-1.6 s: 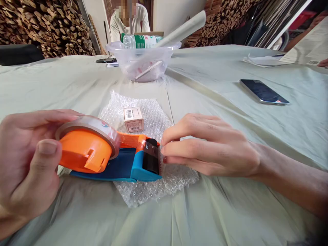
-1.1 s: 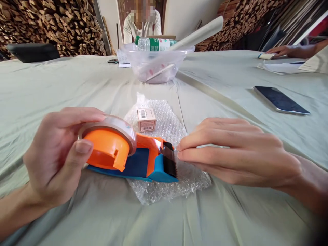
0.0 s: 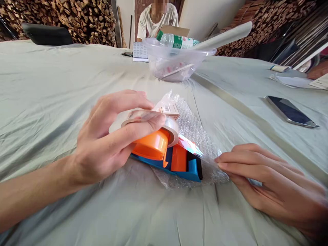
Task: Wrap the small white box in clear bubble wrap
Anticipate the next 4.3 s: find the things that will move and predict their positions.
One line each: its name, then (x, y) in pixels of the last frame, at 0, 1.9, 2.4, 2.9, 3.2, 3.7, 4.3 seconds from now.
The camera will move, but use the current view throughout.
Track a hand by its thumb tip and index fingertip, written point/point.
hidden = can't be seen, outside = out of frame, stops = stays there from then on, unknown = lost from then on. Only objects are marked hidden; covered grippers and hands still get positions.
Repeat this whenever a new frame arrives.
orange and blue tape dispenser: (161, 147) hidden (167, 155) (174, 153) (173, 155) (177, 155) (169, 151)
strip of clear tape: (202, 154) (216, 166) (216, 168) (214, 163) (214, 165) (213, 165) (216, 170)
right hand: (228, 158)/(220, 167) (260, 194)/(242, 193) outside/(242, 191) (245, 182)/(236, 180) (248, 184)/(236, 181) (256, 191)/(248, 195) (252, 188)/(244, 194)

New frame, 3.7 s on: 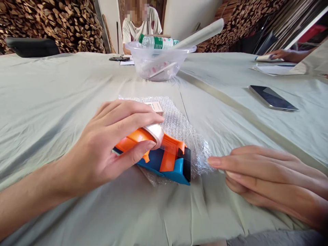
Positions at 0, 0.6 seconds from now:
orange and blue tape dispenser: (155, 150) (147, 147)
left hand: (153, 137)/(163, 123) (121, 126)/(134, 111)

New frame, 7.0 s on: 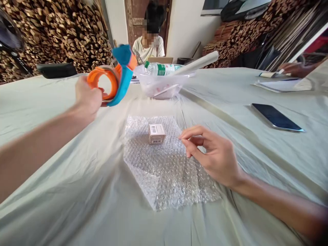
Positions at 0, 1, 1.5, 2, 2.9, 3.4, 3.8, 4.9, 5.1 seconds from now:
strip of clear tape: (177, 139) (176, 141) (175, 148) (167, 169) (166, 168) (164, 166) (147, 142) (142, 157) (135, 145)
right hand: (182, 140)/(182, 142) (180, 141)/(181, 142) (179, 149)/(180, 151) (176, 169)/(176, 173) (179, 168)/(175, 171) (181, 173)/(175, 171) (180, 154)/(175, 158) (177, 160)/(170, 157) (176, 239)/(148, 205)

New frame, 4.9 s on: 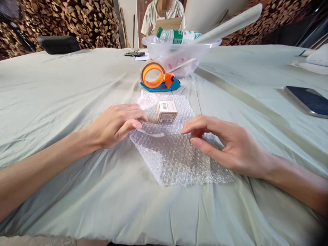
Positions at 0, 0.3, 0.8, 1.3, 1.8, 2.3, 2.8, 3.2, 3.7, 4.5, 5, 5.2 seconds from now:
small white box: (167, 112) (167, 112) (167, 112) (168, 114) (167, 121) (167, 121) (167, 121) (167, 121) (167, 121) (168, 118) stops
clear bubble wrap sheet: (172, 140) (169, 136) (168, 141) (164, 141) (167, 144) stops
strip of clear tape: (151, 134) (144, 121) hidden hidden hidden hidden (120, 71) hidden hidden hidden hidden hidden
left hand: (144, 122)/(144, 128) (138, 113)/(147, 126) (144, 114)/(146, 107) (138, 98)/(144, 110) (123, 84)/(139, 104) (119, 81)/(142, 112) (118, 85)/(147, 113) (115, 83)/(143, 103) (125, 95)/(146, 103) (127, 92)/(138, 104) (127, 90)/(145, 107) (120, 85)/(145, 112)
right hand: (191, 139)/(184, 136) (187, 214)/(157, 180) (193, 125)/(179, 117) (169, 119)/(164, 104) (176, 113)/(170, 100) (184, 108)/(171, 99) (181, 112)/(170, 99) (186, 107)/(178, 93) (183, 112)/(172, 102) (175, 122)/(169, 108) (201, 92)/(183, 97) (197, 95)/(188, 93)

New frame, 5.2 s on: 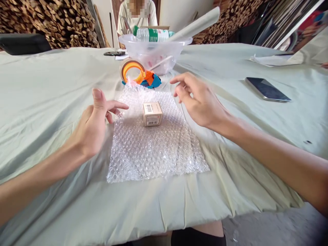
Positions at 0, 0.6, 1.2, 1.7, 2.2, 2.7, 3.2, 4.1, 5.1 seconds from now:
small white box: (152, 114) (152, 114) (152, 114) (149, 118) (150, 123) stops
clear bubble wrap sheet: (153, 136) (154, 134) (156, 138) (154, 143) (162, 147) (160, 145) (161, 144) (162, 143) (164, 144)
strip of clear tape: hidden (90, 78) (91, 74) hidden hidden hidden hidden (102, 87) hidden
left hand: (96, 84)/(129, 110) (100, 78)/(132, 103) (94, 81)/(134, 106) (100, 81)/(141, 105) (104, 96)/(147, 100) (122, 115)/(152, 106) (100, 93)/(141, 97) (113, 91)/(139, 105) (113, 82)/(132, 100)
right hand: (174, 90)/(167, 89) (171, 106)/(168, 96) (170, 96)/(173, 92) (156, 115)/(153, 117) (155, 119)/(152, 121) (158, 118)/(152, 113) (156, 118)/(148, 119) stops

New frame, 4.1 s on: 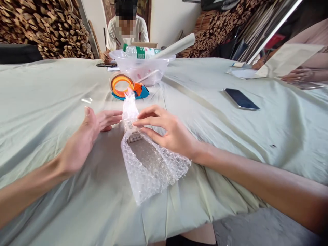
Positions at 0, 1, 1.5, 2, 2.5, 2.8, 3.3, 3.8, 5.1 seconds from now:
small white box: (134, 131) (135, 131) (135, 130) (135, 127) (134, 130) (135, 128) (136, 134) (136, 135) (136, 138)
clear bubble wrap sheet: (146, 152) (148, 153) (151, 144) (149, 144) (149, 147) (147, 150) (150, 156) (150, 158) (146, 161)
strip of clear tape: (87, 101) hidden hidden hidden hidden (115, 111) (123, 124) hidden hidden
left hand: (97, 105)/(125, 115) (98, 96)/(120, 111) (111, 97)/(120, 107) unknown
right hand: (141, 130)/(133, 129) (141, 129)/(132, 128) (140, 130)/(130, 128) (142, 127)/(130, 125) (140, 130)/(128, 129) (140, 131)/(131, 129) (141, 131)/(148, 120) (144, 131)/(135, 130) (152, 151)/(131, 141)

